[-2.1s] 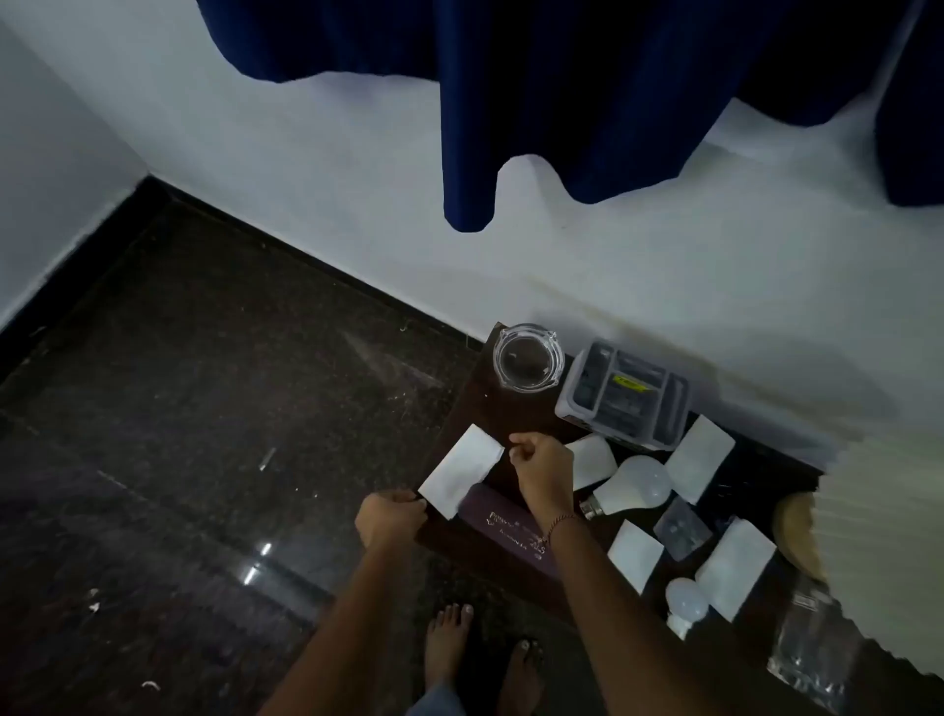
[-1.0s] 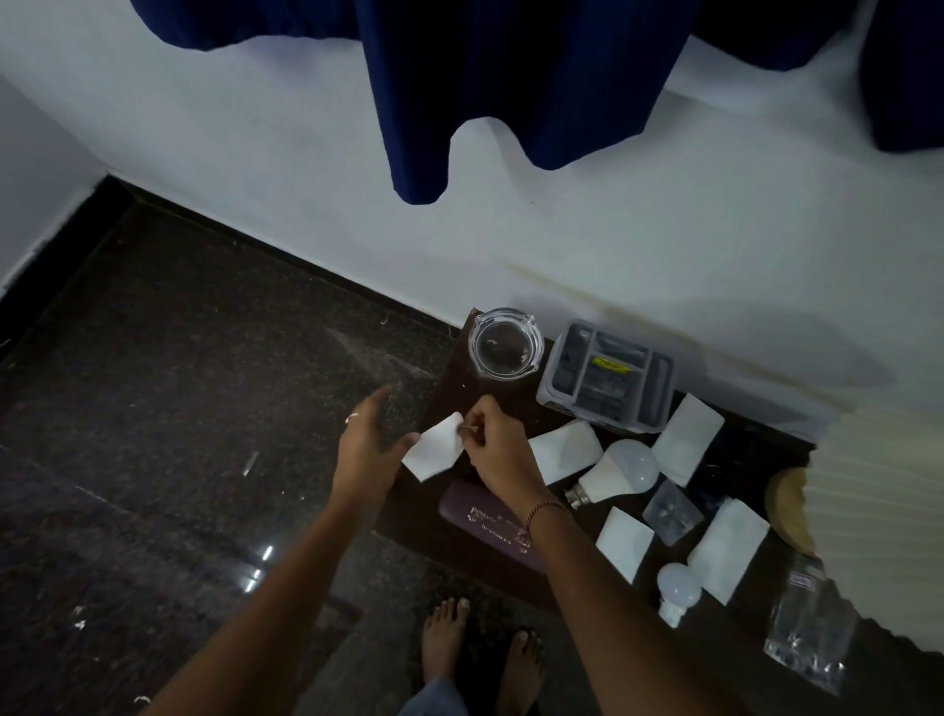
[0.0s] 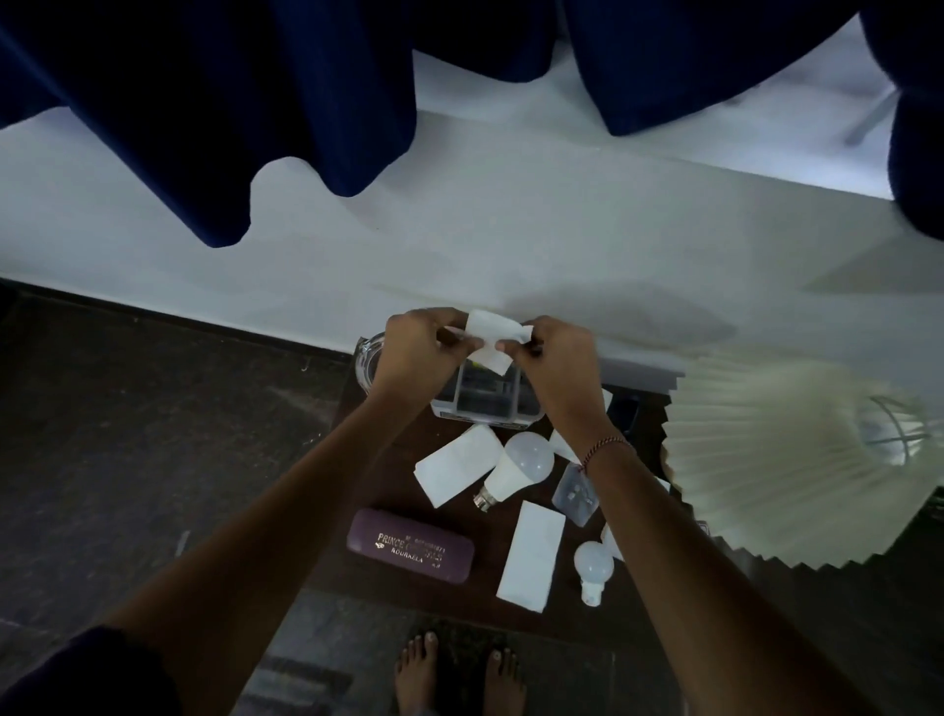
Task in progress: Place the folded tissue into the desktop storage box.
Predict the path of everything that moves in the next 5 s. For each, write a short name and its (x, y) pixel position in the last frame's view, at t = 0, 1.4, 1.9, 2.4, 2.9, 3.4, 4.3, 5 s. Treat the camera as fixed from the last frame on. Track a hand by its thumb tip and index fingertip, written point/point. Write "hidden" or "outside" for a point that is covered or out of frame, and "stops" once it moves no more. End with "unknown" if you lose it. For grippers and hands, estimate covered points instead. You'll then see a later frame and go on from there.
folded white tissue: (459, 464) (459, 464) (459, 464) (432, 466) (424, 466) (415, 472) (445, 425) (452, 377)
left hand: (476, 336)/(470, 324) (437, 356)/(432, 358) (400, 461)/(400, 460) (403, 464)/(405, 468) (394, 467)/(388, 449) (399, 467)/(395, 434) (454, 404)/(441, 409) (408, 297)/(465, 333)
right hand: (501, 339)/(513, 332) (533, 349)/(527, 343) (466, 439)/(458, 431) (455, 450)/(450, 438) (446, 453)/(451, 433) (448, 452)/(440, 433) (479, 423)/(469, 429) (496, 316)/(453, 340)

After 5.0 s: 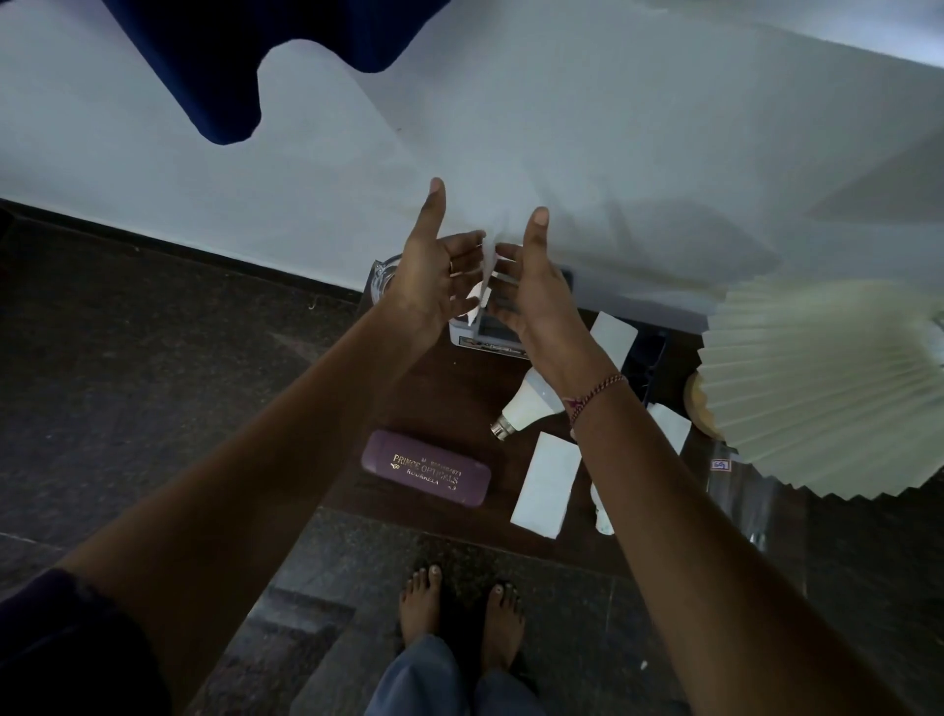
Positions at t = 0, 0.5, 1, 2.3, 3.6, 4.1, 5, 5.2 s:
folded white tissue: (482, 283) (486, 267) (504, 258) (481, 265) (482, 289) stops
left hand: (439, 189)/(494, 242) (460, 211)/(485, 219) (475, 245)/(474, 223) (476, 257)/(475, 239) (492, 406)/(515, 403) (529, 507)/(534, 498) (538, 500)/(521, 458) (531, 454)/(526, 452)
right hand: (534, 214)/(482, 250) (482, 219)/(501, 227) (513, 249)/(534, 210) (526, 198)/(475, 242) (588, 354)/(560, 362) (556, 450)/(552, 455) (541, 467)/(543, 461) (545, 446)/(550, 429)

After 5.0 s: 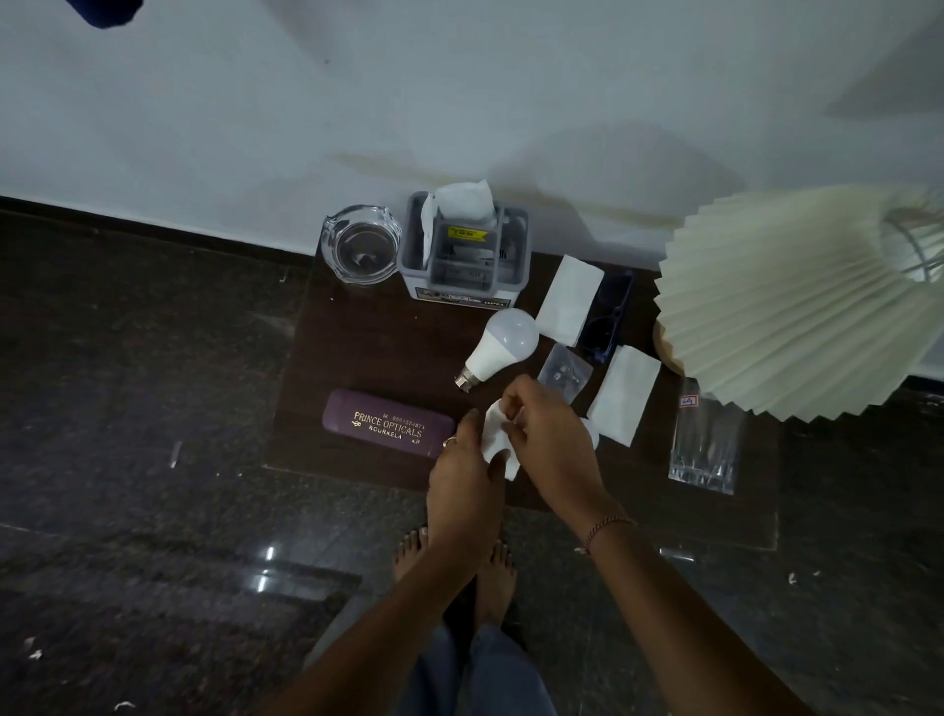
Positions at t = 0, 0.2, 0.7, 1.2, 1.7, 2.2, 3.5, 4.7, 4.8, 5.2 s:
folded white tissue: (500, 440) (506, 416) (488, 228) (475, 222) (467, 239) (471, 224) stops
folded white tissue: (624, 394) (624, 394) (624, 394) (624, 394) (624, 394) hidden (645, 372) (466, 250) (469, 245) (469, 235)
left hand: (501, 447)/(484, 407) (488, 399)/(484, 399) (469, 234)/(463, 224) (447, 215)/(440, 210) (443, 213)/(446, 194) (531, 302)/(537, 304) (624, 358)/(610, 367) (457, 250)/(445, 243) (451, 241)/(445, 197) (447, 232)/(450, 232)
right hand: (502, 414)/(503, 407) (502, 390)/(505, 372) (500, 236)/(510, 218) (486, 223)/(496, 204) (492, 243)/(490, 222) (600, 337)/(592, 329) (647, 387)/(614, 387) (476, 232)/(485, 216) (482, 222)/(487, 210) (483, 227)/(479, 220)

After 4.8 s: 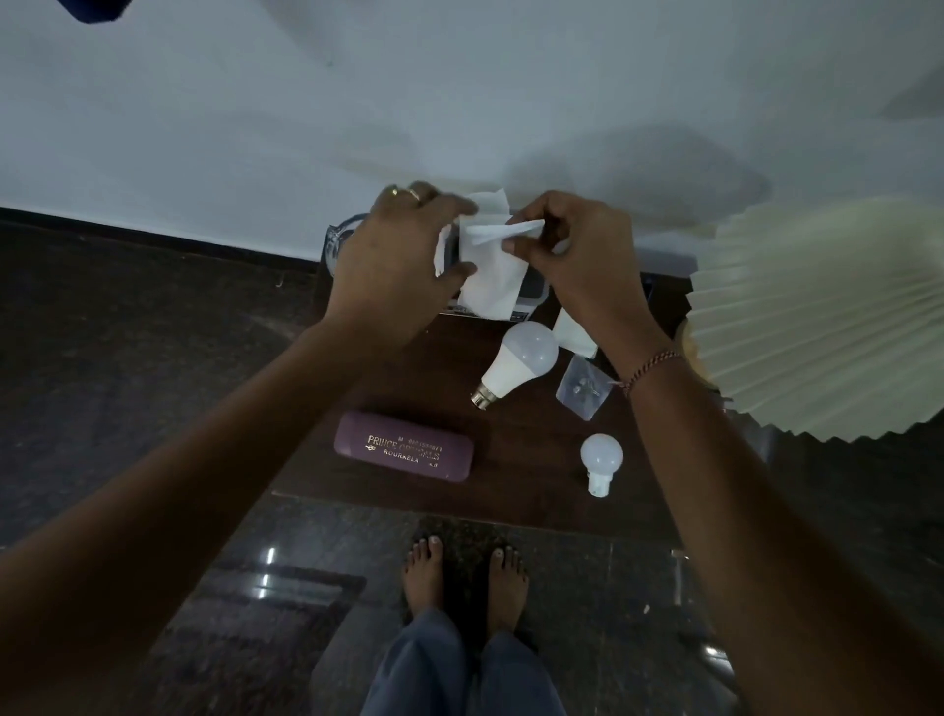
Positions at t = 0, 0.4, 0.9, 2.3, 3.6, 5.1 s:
folded white tissue: (496, 266) (492, 253) (481, 264) (466, 289) stops
folded white tissue: (574, 334) (574, 334) (574, 334) (574, 334) (606, 249) (605, 245)
left hand: (473, 259)/(464, 211) (466, 248)/(468, 247) (455, 243)/(468, 238) (571, 291)/(585, 263) (601, 262)/(596, 272) (572, 249)/(572, 246)
right hand: (505, 238)/(510, 224) (506, 242)/(501, 234) (505, 272)/(502, 258) (612, 315)/(608, 298) (645, 298)/(607, 285) (624, 275)/(602, 276)

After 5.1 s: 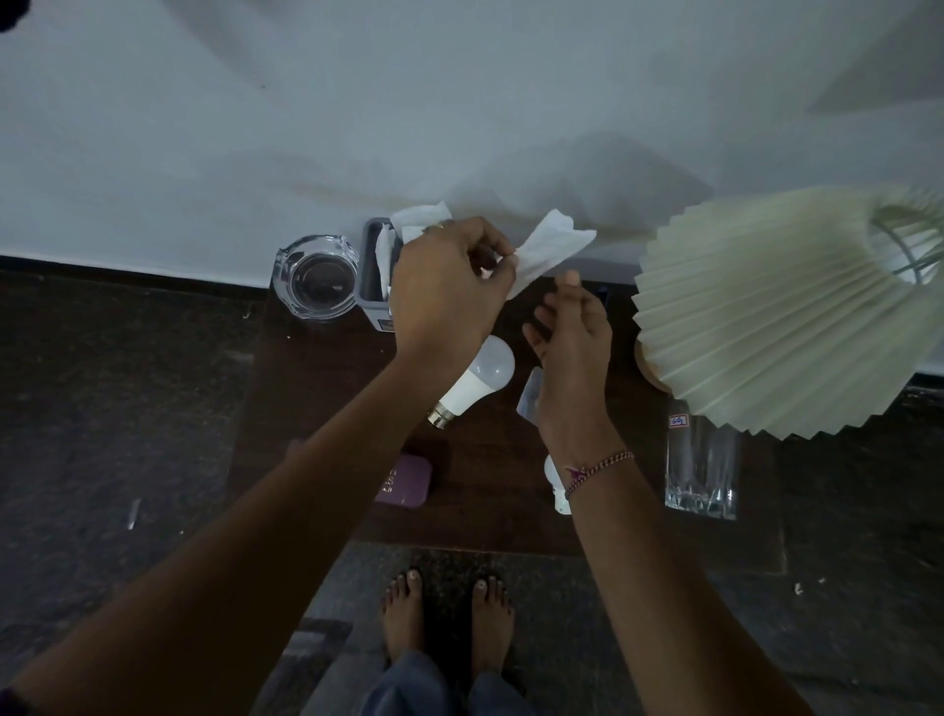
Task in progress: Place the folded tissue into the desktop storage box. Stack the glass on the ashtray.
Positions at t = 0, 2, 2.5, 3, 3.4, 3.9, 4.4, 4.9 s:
folded white tissue: (543, 248) (487, 263) (490, 257) (486, 252) (488, 262) stops
right hand: (565, 278)/(547, 282) (503, 270)/(525, 235) (494, 268)/(497, 253) (475, 286)/(484, 258) (526, 297)/(529, 280) (497, 286)/(505, 277) (492, 297)/(503, 282) (576, 401)/(578, 378)

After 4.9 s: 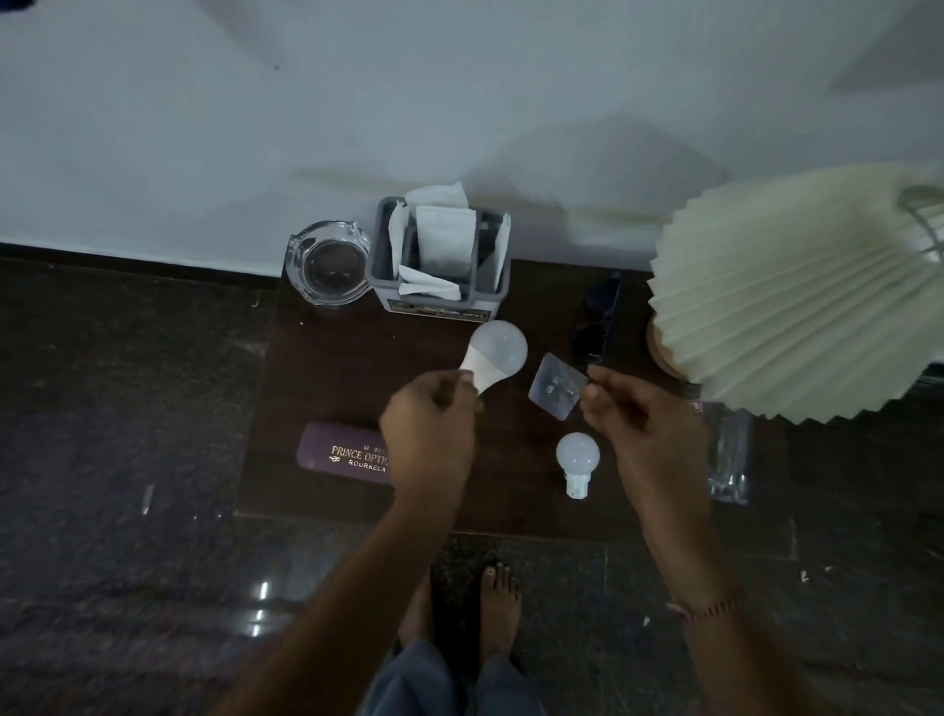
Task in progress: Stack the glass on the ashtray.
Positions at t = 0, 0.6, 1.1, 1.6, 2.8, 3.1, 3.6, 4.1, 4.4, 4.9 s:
clear drinking glass: (727, 450) (727, 450) (721, 449) (719, 517) (254, 177) (292, 218) (307, 230) (324, 239) stops
left hand: (463, 374)/(477, 378) (661, 446)/(702, 459) (681, 437)/(699, 441) (662, 502)/(682, 514) (211, 179)/(223, 208) (262, 218)/(256, 240) (281, 229)/(272, 255) (260, 254)/(267, 266) (279, 270)/(285, 276) (289, 281)/(281, 278)
right hand: (591, 385)/(592, 362) (769, 470)/(762, 456) (730, 443)/(734, 454) (741, 543)/(745, 528) (236, 124)/(293, 131) (319, 198)/(327, 193) (334, 216)/(343, 205) (362, 188)/(358, 191) (350, 216)/(343, 203) (367, 215)/(354, 213)

